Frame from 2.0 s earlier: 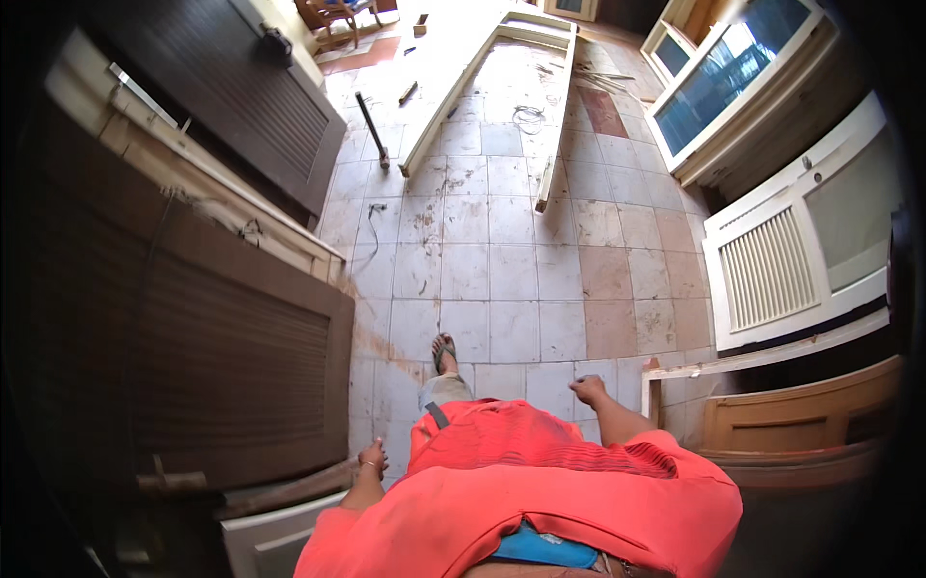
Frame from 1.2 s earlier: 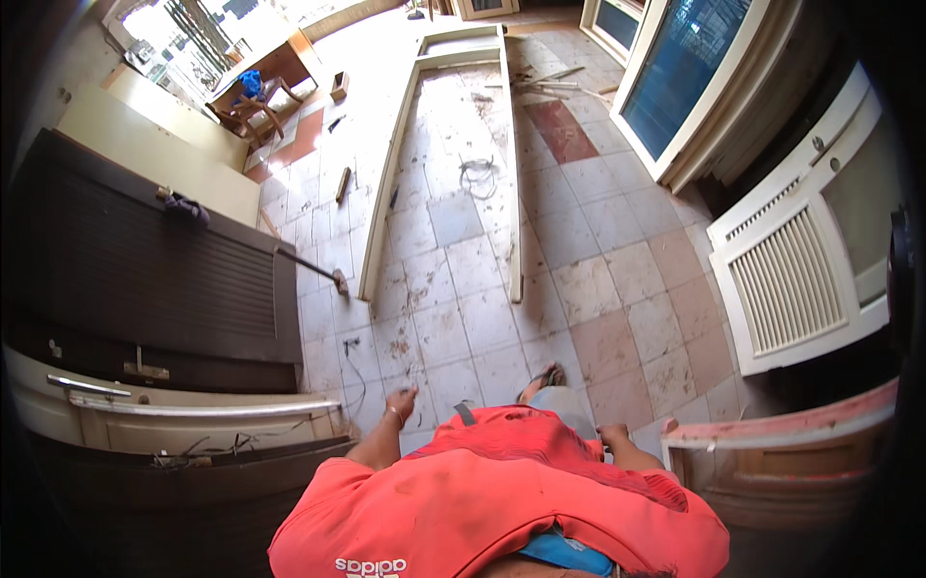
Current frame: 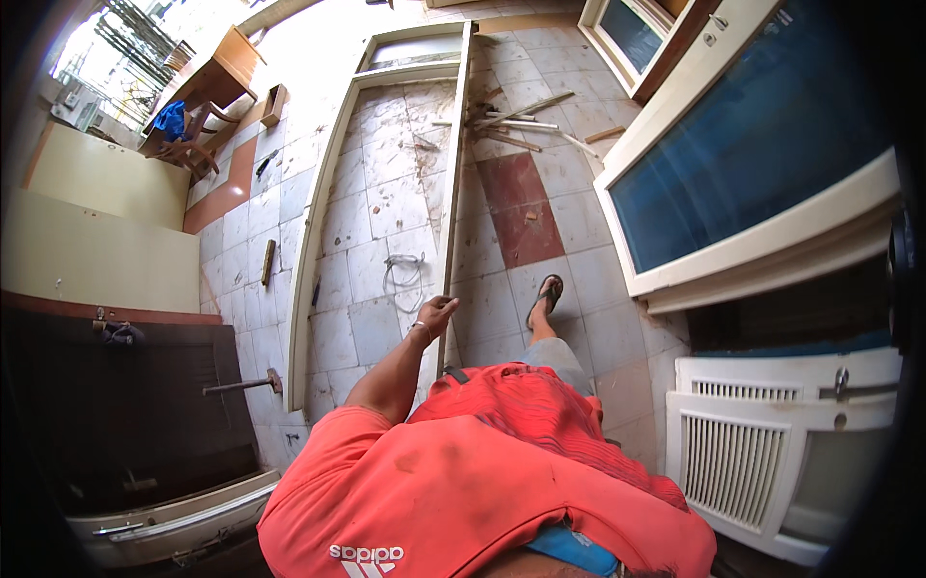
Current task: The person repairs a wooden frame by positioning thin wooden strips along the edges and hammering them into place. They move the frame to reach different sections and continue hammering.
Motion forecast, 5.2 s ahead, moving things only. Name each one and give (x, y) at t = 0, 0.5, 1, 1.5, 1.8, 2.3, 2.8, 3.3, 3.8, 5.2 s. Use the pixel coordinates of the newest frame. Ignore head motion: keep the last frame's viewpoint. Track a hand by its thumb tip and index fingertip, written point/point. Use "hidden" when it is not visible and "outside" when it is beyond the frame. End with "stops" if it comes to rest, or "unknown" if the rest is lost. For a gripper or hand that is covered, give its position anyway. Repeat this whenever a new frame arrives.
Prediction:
white wooden door frame with glass pane: (408, 74) (408, 74) (408, 74) (408, 74) (408, 74) (408, 74) (459, 123) (460, 133) (460, 127) (412, 75)
claw hammer: hidden hidden hidden hidden hidden hidden (478, 113) (478, 113) (478, 113) (525, 121)
bunch of thin white wooden strips: (518, 124) (518, 124) (518, 124) (518, 124) (518, 124) (518, 124) (518, 124) (514, 123) (515, 124) (565, 124)
left hand: (457, 300)/(453, 305) (453, 239)/(452, 248) (421, 153)/(422, 164) (431, 128)/(433, 140) (440, 146)/(444, 157) (441, 137)/(436, 155) (464, 167)/(441, 176) (443, 175)/(455, 191) (449, 165)/(456, 174) (448, 177)/(457, 186)
right hand: (597, 432)/(596, 435) (616, 163)/(620, 167) (583, 135)/(588, 141) (555, 83)/(561, 89) (520, 64)/(527, 68) (523, 86)/(527, 87) (512, 122)/(510, 120) (496, 131)/(493, 128) (500, 136)/(495, 129) (541, 126)/(539, 122)

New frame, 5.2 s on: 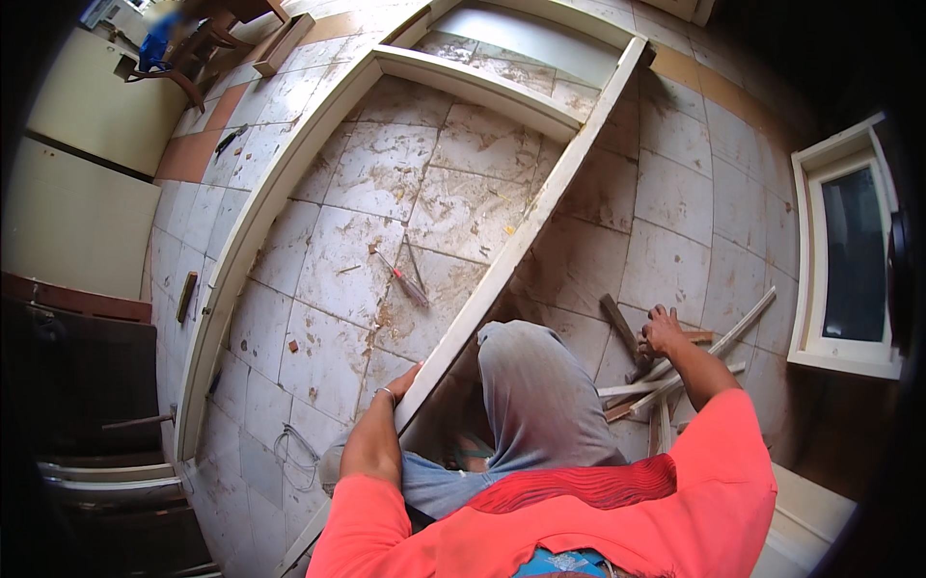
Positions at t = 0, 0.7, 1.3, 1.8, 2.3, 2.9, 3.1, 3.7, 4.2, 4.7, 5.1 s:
white wooden door frame with glass pane: (477, 90) (471, 91) (475, 88) (477, 82) (465, 57) (525, 22) (550, 10) outside outside outside (268, 19)
bunch of thin white wooden strips: (680, 371) (751, 326) stops
left hand: (422, 360)/(435, 369) (434, 353)/(421, 369) (434, 404)/(422, 378) (422, 414)/(414, 393) (376, 443)/(367, 421) outside outside (98, 528)/(107, 509) (50, 363)/(74, 373) (64, 318)/(80, 339) (91, 289)/(104, 316)
right hand: (642, 353)/(647, 334) (534, 271)/(520, 274) (540, 264)/(527, 261) (536, 257)/(499, 261) (536, 237)/(489, 241) (731, 332)/(613, 353) (802, 401)/(660, 415) (53, 203)/(144, 342) (60, 127)/(99, 148) (139, 80)/(125, 138) (157, 95)/(148, 115)

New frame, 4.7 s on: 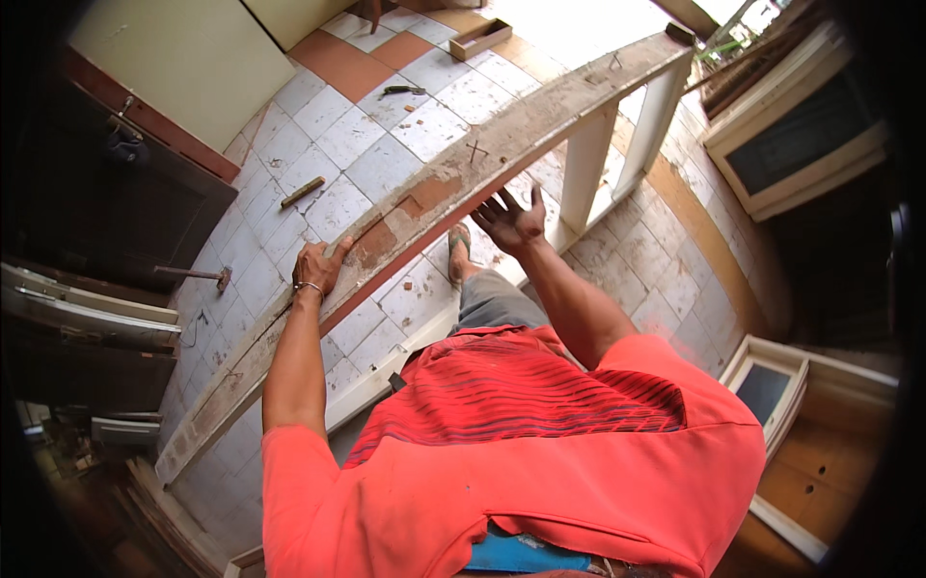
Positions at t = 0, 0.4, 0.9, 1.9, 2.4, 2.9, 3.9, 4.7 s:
white wooden door frame with glass pane: (586, 166) (574, 156) (553, 151) (541, 163) (548, 183) (539, 179) stops
left hand: (351, 241)/(321, 245) (341, 208)/(320, 222) (361, 199)/(341, 173) (368, 197)/(364, 188) (372, 202)/(367, 197) (375, 199)/(365, 198) (381, 159)/(366, 142) (507, 156)/(503, 151)
right hand: (535, 183)/(490, 183) (485, 131)/(462, 127) (454, 120)/(436, 117) (438, 148)/(427, 146) (437, 158)/(428, 159) (496, 112)/(495, 117) (511, 325)/(523, 328) (510, 311)/(511, 313)

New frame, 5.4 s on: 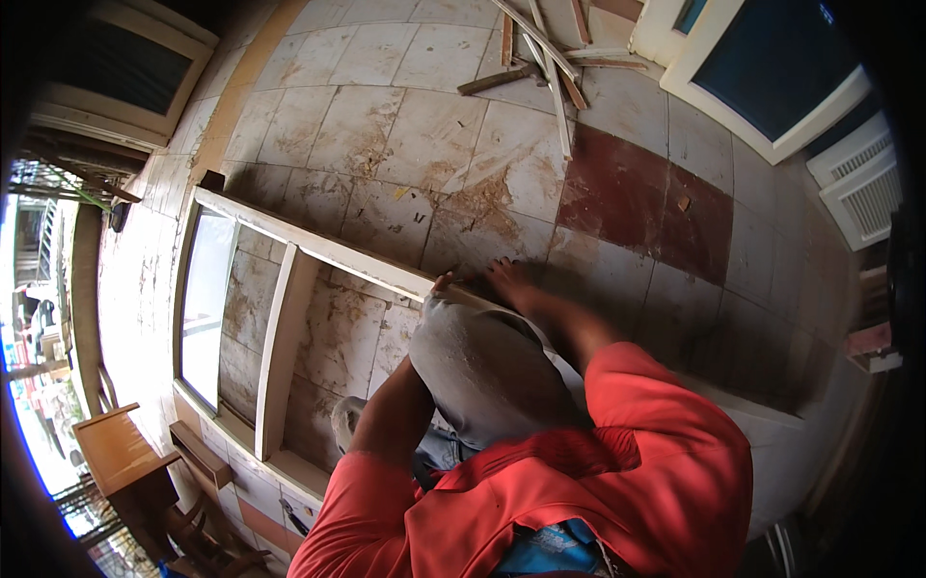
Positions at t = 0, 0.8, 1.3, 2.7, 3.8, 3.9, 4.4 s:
thin metal chisel: hidden hidden hidden (358, 398) (416, 298) stops
left hand: (449, 271)/(463, 277) (402, 265)/(375, 250) (431, 254)/(418, 247) (363, 392)/(360, 390) (418, 304)/(416, 300) stops
right hand: (491, 279)/(484, 270) (527, 187)/(540, 163) (459, 106)/(474, 73) (452, 253)/(448, 254) (513, 285)/(516, 301) (513, 286)/(516, 302) (570, 349)/(587, 333)

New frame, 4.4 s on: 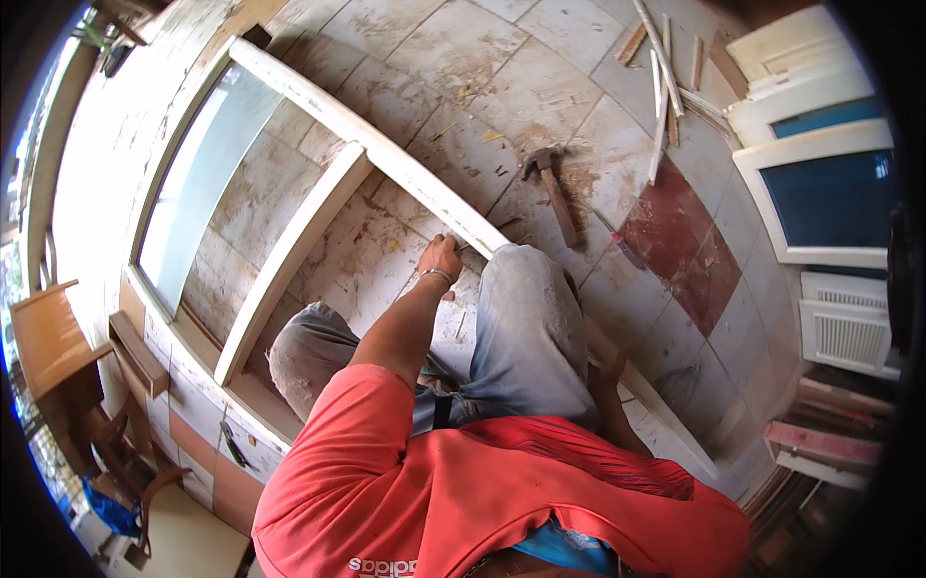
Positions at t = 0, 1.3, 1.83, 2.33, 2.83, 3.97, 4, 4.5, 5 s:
white wooden door frame with glass pane: (289, 257) (258, 277) stops
claw hammer: (554, 192) (554, 192) (537, 186) (487, 109) (262, 102) (211, 85) (208, 87) (221, 75) (238, 70)
thin metal chisel: (459, 247) (337, 257) (189, 252) (185, 154) (238, 86) (264, 80) stops
left hand: (453, 249)/(451, 248) (322, 289)/(327, 278) (170, 298)/(169, 268) (166, 148)/(169, 139) (227, 77)/(230, 74) (263, 74)/(265, 70) (263, 74)/(265, 70) (261, 68)/(265, 68) (265, 64)/(267, 62)
right hand: (595, 347)/(605, 336) (581, 317)/(573, 317) (539, 213)/(548, 187) (498, 138)/(521, 138) (308, 139)/(345, 141) (240, 113)/(279, 110) (237, 111)/(277, 107) (244, 102)/(292, 90) (291, 100)/(314, 120)

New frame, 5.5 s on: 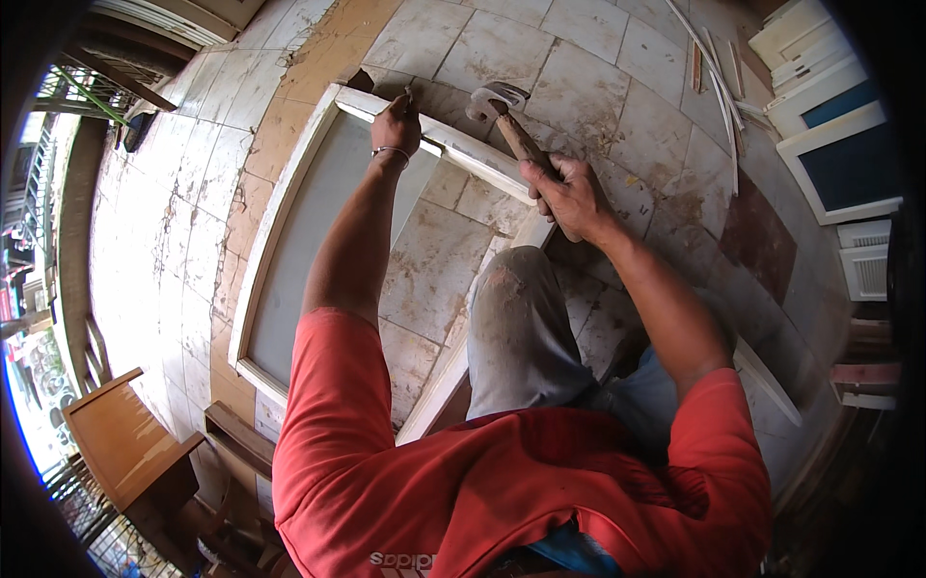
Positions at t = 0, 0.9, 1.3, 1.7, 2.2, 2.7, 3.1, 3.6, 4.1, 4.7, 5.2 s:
claw hammer: (517, 137) (662, 197) (548, 167) (382, 171) (367, 173) (266, 201) (313, 175) (546, 130) (587, 153) (647, 142) (693, 196)
thin metal chisel: (411, 104) (307, 179) (271, 212) (257, 214) (260, 213) (260, 206) (252, 216) (254, 201) (260, 198) hidden hidden
short wooden beading strip: (394, 127) (341, 170) (384, 210) stops
long wooden beading strip: hidden (274, 228) (274, 228) (274, 228) (274, 228) (274, 228) (274, 228) (274, 228) (274, 228) (328, 243) (329, 240)
left hand: (417, 101)/(415, 103) (360, 200)/(338, 201) (264, 200)/(262, 197) (247, 210)/(247, 210) (250, 208)/(248, 205) (266, 204)/(263, 205) (239, 204)/(237, 203) (246, 186)/(247, 187) (259, 185)/(261, 186) (340, 234)/(340, 226) (378, 233)/(344, 207)
right hand: (525, 167)/(534, 186) (663, 218)/(658, 233) (553, 194)/(560, 202) (402, 203)/(418, 203) (382, 200)/(404, 204) (281, 222)/(298, 207) (329, 196)/(346, 192) (550, 149)/(558, 162) (592, 168)/(596, 186) (648, 158)/(649, 172) (691, 211)/(688, 221)

